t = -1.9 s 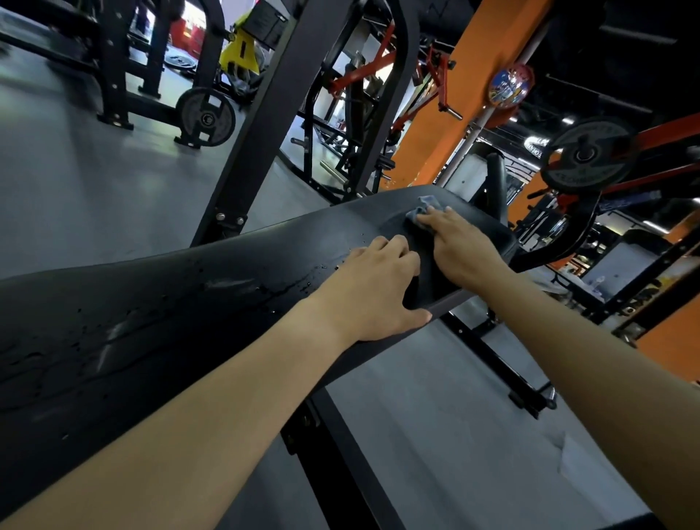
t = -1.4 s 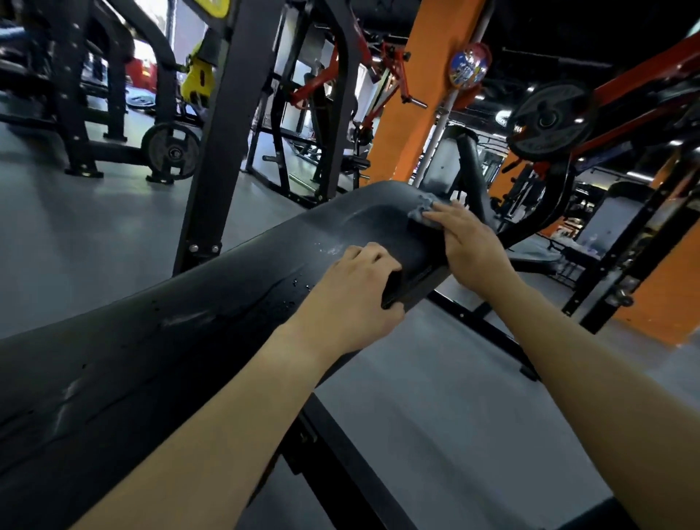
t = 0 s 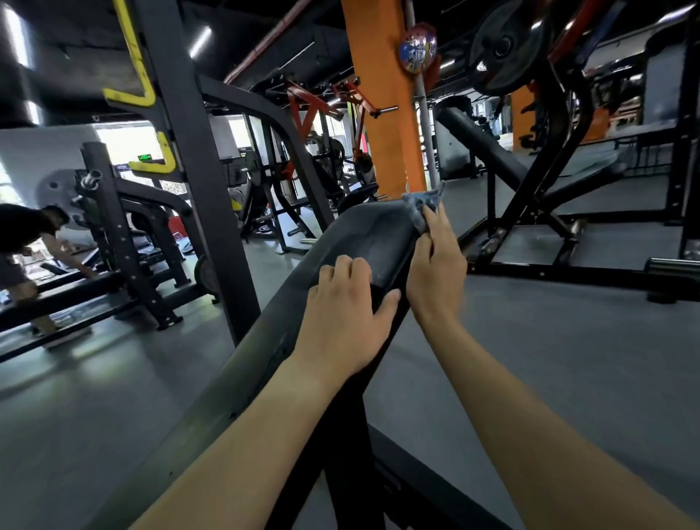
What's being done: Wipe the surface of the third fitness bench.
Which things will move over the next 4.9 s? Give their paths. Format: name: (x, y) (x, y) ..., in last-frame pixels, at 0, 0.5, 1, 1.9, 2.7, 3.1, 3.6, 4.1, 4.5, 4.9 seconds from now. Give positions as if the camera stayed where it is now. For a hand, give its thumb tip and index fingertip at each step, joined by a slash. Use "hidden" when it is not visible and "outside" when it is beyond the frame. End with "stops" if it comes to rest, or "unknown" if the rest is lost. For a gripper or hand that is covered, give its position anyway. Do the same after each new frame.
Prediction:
small blue-gray cloth: (422, 207) (438, 205) (431, 217) (397, 259) (332, 322) (307, 324) (302, 303) (301, 290) (297, 301) (301, 333)
left hand: (395, 290)/(369, 284) (404, 278)/(389, 267) (403, 279)/(388, 267) (366, 340)/(357, 309) (341, 388)/(327, 348) (330, 393)/(319, 356) (317, 414)/(296, 371) (312, 417)/(295, 380) stops
right hand: (430, 233)/(428, 201) (448, 228)/(437, 198) (439, 255)/(435, 215) (402, 302)/(400, 268) (374, 343)/(344, 324) (337, 330)/(303, 323) (322, 314)/(299, 308) (319, 300)/(300, 298) (319, 306)/(294, 307) (342, 334)/(308, 331)

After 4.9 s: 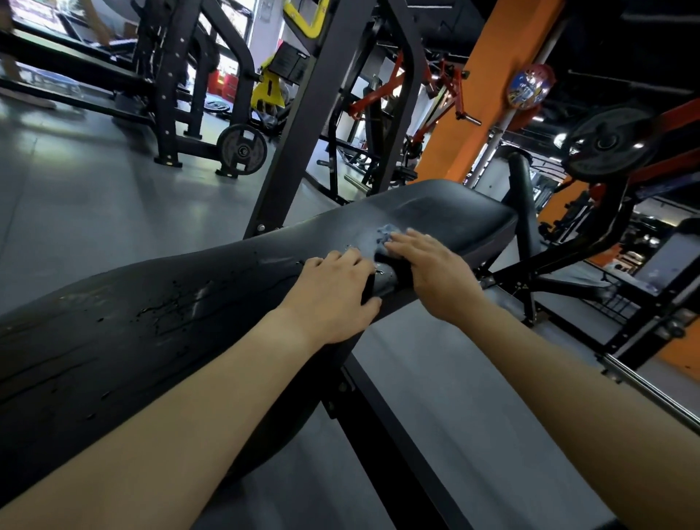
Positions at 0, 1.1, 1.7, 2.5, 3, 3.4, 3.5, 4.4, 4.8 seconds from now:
small blue-gray cloth: (386, 239) (406, 264) (379, 270) (390, 225) (442, 188) (408, 195) (426, 183) (400, 183) (457, 190)
left hand: (382, 293)/(371, 267) (386, 299)/(381, 274) (366, 306)/(358, 281) (388, 269)/(376, 257) (411, 235)/(394, 221) (413, 234)/(394, 223) (413, 235)/(393, 225) (421, 229)/(408, 216) (439, 227)/(428, 212)
right hand: (417, 260)/(390, 242) (405, 297)/(403, 271) (382, 305)/(369, 285) (408, 242)/(386, 227) (450, 200)/(433, 188) (435, 206)/(403, 198) (442, 193)/(414, 184) (419, 195)/(397, 184) (474, 204)/(454, 188)

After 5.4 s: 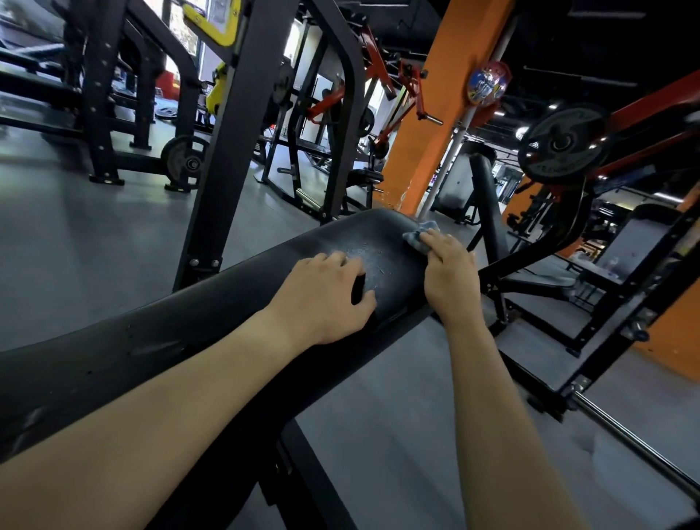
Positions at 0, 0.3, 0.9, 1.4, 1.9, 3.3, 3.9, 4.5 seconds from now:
small blue-gray cloth: (421, 235) (414, 232) (354, 241) (338, 232) (304, 237) (249, 256) (235, 284) (207, 318)
left hand: (374, 289)/(357, 271) (371, 290)/(358, 271) (280, 290)/(268, 275) (271, 301)/(258, 285) (255, 303)/(242, 289) (220, 316)/(225, 300) (209, 392)/(202, 330) (209, 447)/(197, 342)
right hand: (437, 253)/(421, 233) (430, 249)/(409, 229) (366, 264)/(343, 245) (349, 252)/(327, 231) (326, 251)/(299, 235) (263, 268)/(242, 259) (257, 301)/(225, 283) (238, 340)/(202, 319)

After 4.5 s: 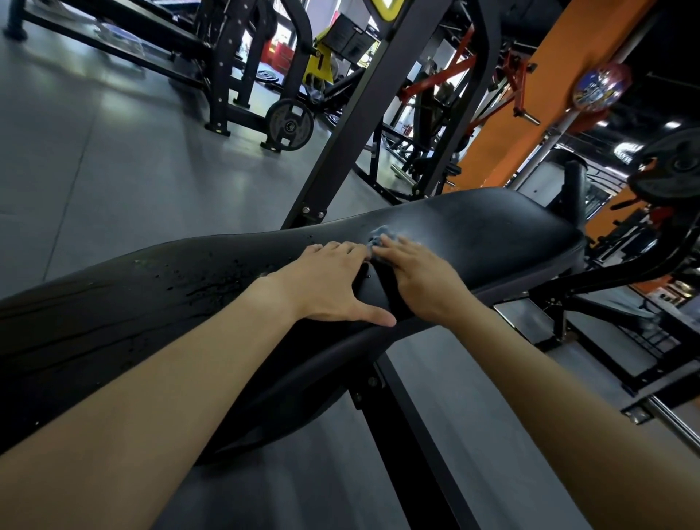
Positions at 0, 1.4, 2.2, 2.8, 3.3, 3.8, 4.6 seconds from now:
small blue-gray cloth: (380, 238) (410, 276) (448, 284) (435, 285) (413, 282) (360, 297) (362, 242)
left hand: (394, 320)/(368, 255) (365, 335)/(345, 302) (353, 342)/(342, 307) (356, 341)/(345, 306) (354, 344)/(345, 307) (350, 346)/(336, 311) (325, 308)/(319, 278)
right hand: (401, 260)/(373, 239) (431, 309)/(414, 277) (448, 332)/(449, 285) (445, 330)/(437, 284) (433, 319)/(417, 278) (380, 332)/(356, 300) (377, 255)/(362, 242)

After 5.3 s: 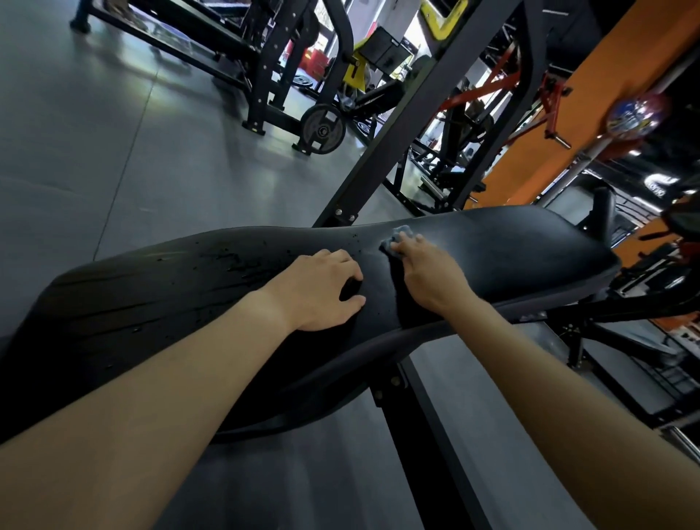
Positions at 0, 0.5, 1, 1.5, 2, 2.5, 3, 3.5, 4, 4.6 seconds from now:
small blue-gray cloth: (396, 242) (412, 219) (381, 228) (362, 241) (364, 255) (358, 224) (354, 240) (358, 260) (346, 315) (339, 319)
left hand: (367, 293)/(363, 271) (368, 279)/(362, 261) (371, 275)/(364, 256) (363, 278)/(359, 255) (349, 282)/(344, 262) (348, 277)/(342, 261) (344, 280)/(341, 260) (343, 301)/(340, 272) (323, 388)/(327, 337) (303, 384)/(322, 337)
right hand: (410, 256)/(392, 242) (425, 228)/(403, 218) (401, 234)/(380, 225) (383, 260)/(355, 242) (389, 273)/(360, 257) (376, 233)/(363, 223) (380, 252)/(354, 236) (385, 276)/(357, 257) (369, 352)/(341, 311) (359, 367)/(334, 324)

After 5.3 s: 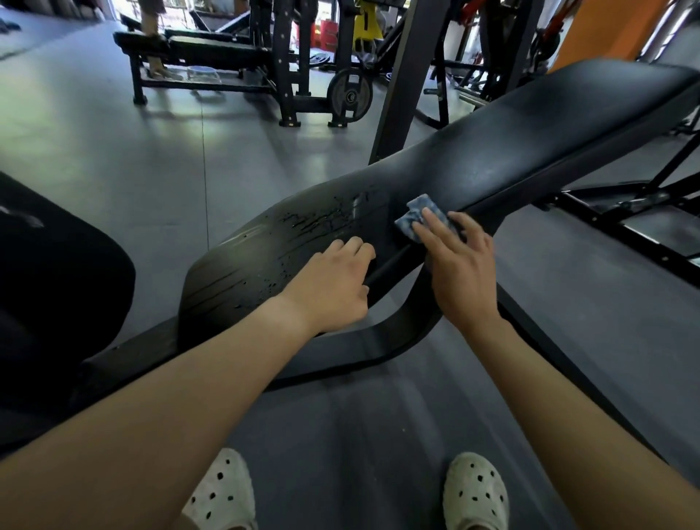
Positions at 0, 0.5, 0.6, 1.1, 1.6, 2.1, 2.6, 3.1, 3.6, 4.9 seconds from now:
small blue-gray cloth: (422, 219) (390, 241) (411, 225) (395, 228) (358, 219) (350, 209) (354, 175) (356, 168) (347, 177) (352, 198)
left hand: (366, 285)/(371, 255) (367, 287)/(371, 254) (367, 285)/(370, 250) (363, 276)/(356, 250) (341, 261)/(337, 241) (335, 241)/(338, 229) (338, 236)/(340, 224) (336, 235)/(341, 222) (335, 234)/(341, 224) (333, 247)/(338, 228)
right hand: (435, 253)/(425, 220) (404, 277)/(392, 246) (421, 259)/(412, 230) (413, 252)/(391, 235) (389, 230)/(361, 222) (377, 218)/(350, 211) (368, 183)/(347, 181) (367, 167)/(355, 168) (370, 181)/(347, 178) (377, 202)/(350, 201)

